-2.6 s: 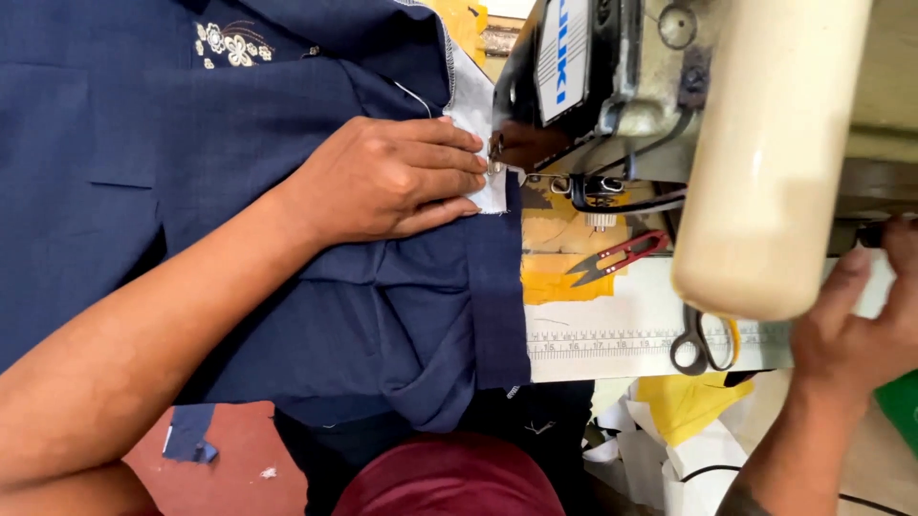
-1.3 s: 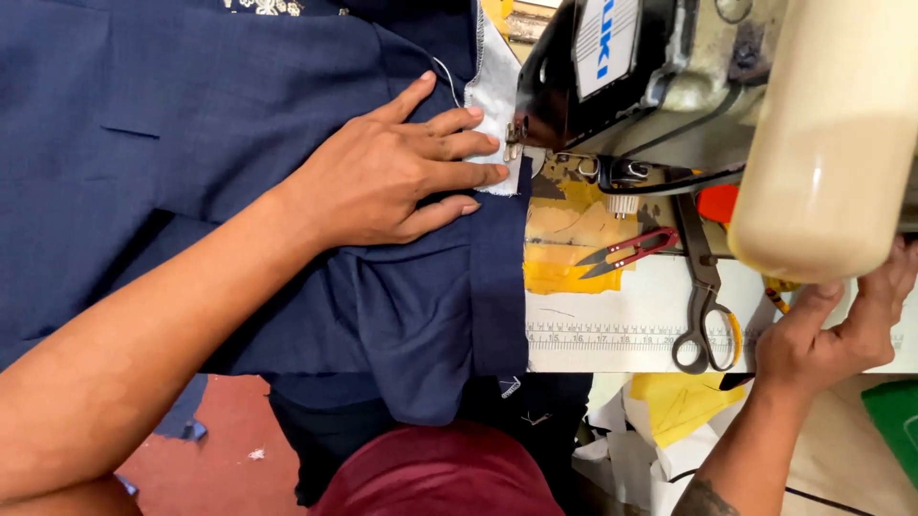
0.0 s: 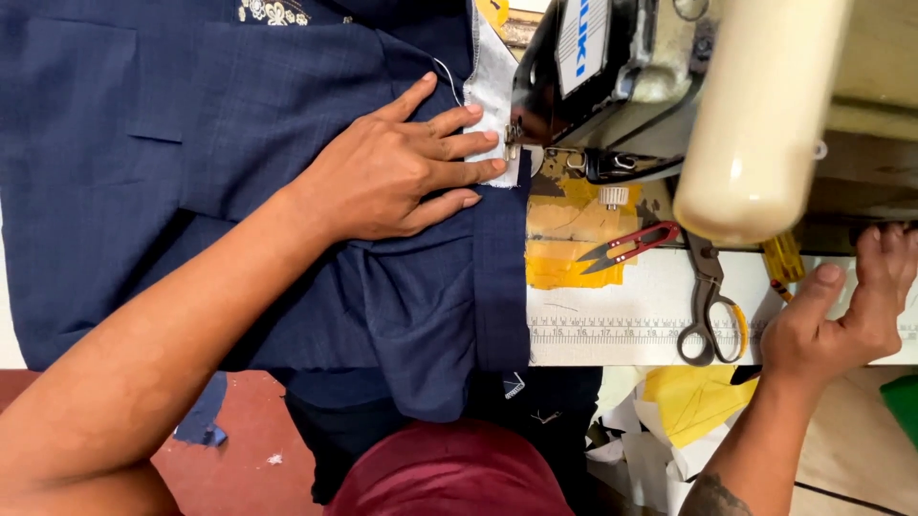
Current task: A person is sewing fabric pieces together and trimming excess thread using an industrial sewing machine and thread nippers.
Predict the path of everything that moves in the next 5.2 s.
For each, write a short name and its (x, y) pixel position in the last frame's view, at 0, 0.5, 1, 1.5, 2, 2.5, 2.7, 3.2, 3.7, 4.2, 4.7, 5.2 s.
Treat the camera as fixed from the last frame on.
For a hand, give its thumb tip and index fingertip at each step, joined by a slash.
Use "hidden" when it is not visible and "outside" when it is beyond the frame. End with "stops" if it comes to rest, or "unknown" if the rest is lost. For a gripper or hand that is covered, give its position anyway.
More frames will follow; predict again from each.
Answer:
navy embroidered garment: (273, 172) (266, 175) (265, 197) (278, 194) (270, 203) (269, 211) (243, 221) (187, 258) (185, 246) (183, 250) (181, 263) (199, 259)
red-handled thread nippers: (630, 247) (630, 247) (630, 247) (617, 256) (590, 226) (564, 197) (556, 189) (500, 187) (443, 359) (479, 310) (495, 261) (500, 339)
left hand: (472, 197)/(504, 167) (473, 202)/(504, 170) (495, 208)/(503, 187) (500, 187)/(500, 197) (495, 233)/(500, 222) (497, 244)/(513, 203) (463, 236)/(471, 201) (425, 267)/(419, 246) (410, 231)/(430, 245) (409, 260)/(415, 258) (418, 295)/(416, 281) (406, 268)/(410, 285)

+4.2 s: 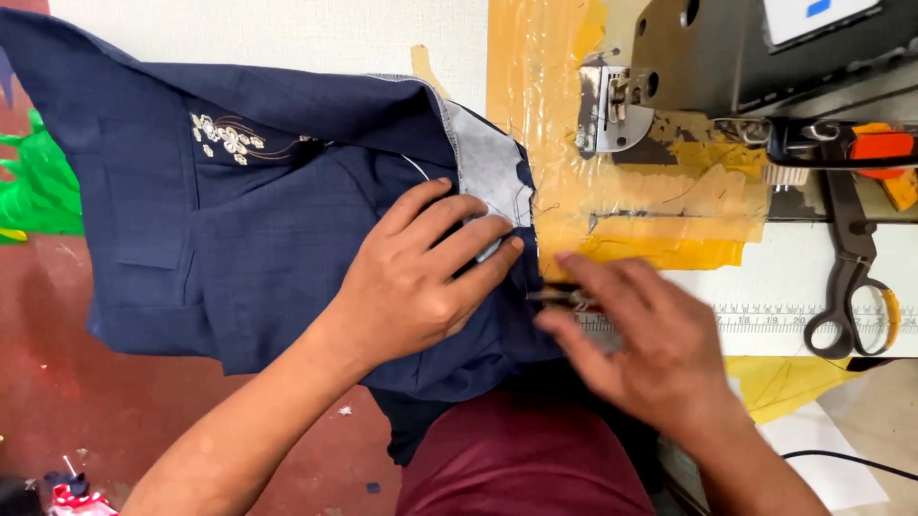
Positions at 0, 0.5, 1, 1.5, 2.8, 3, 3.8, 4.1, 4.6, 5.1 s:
navy embroidered garment: (275, 249) (272, 260) (292, 260) (301, 275) (257, 268) (260, 268) (260, 264) (257, 266) stops
red-handled thread nippers: (577, 300) (591, 243) (598, 327) (555, 394) (555, 266) (553, 266) (544, 265) (538, 267) (539, 273) (617, 254)
left hand: (507, 252)/(512, 248) (513, 287)/(511, 271) (504, 262)/(507, 278) (516, 295)/(513, 267) (484, 295)/(494, 282) (488, 300)/(490, 283) (490, 299)/(489, 282) (487, 298)/(487, 282) (485, 300)/(485, 283) (493, 303)/(489, 282)
right hand: (538, 316)/(560, 258) (584, 244)/(558, 236) (561, 328)/(580, 292) (535, 368)/(537, 373) (556, 266)/(531, 260) (560, 262)/(523, 258) (551, 253)/(527, 263) (548, 254)/(524, 266) (543, 252)/(533, 273) (619, 242)/(590, 233)

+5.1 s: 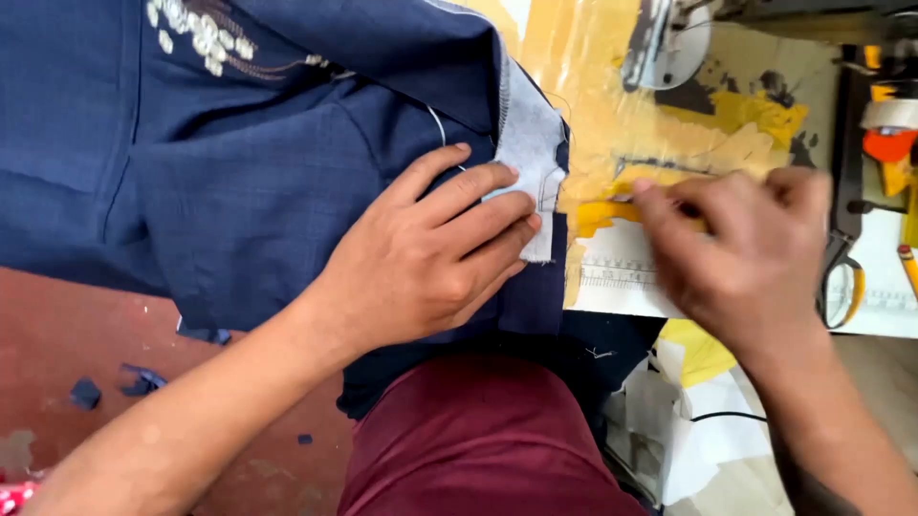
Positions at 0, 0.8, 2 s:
navy embroidered garment: (237, 175) (275, 167) (278, 165)
red-handled thread nippers: (674, 206) (790, 177) (790, 177)
left hand: (530, 248)/(529, 224) (566, 229)/(564, 207) (571, 228)/(594, 214)
right hand: (662, 197)/(635, 182) (551, 286)/(573, 258) (601, 274)/(599, 265)

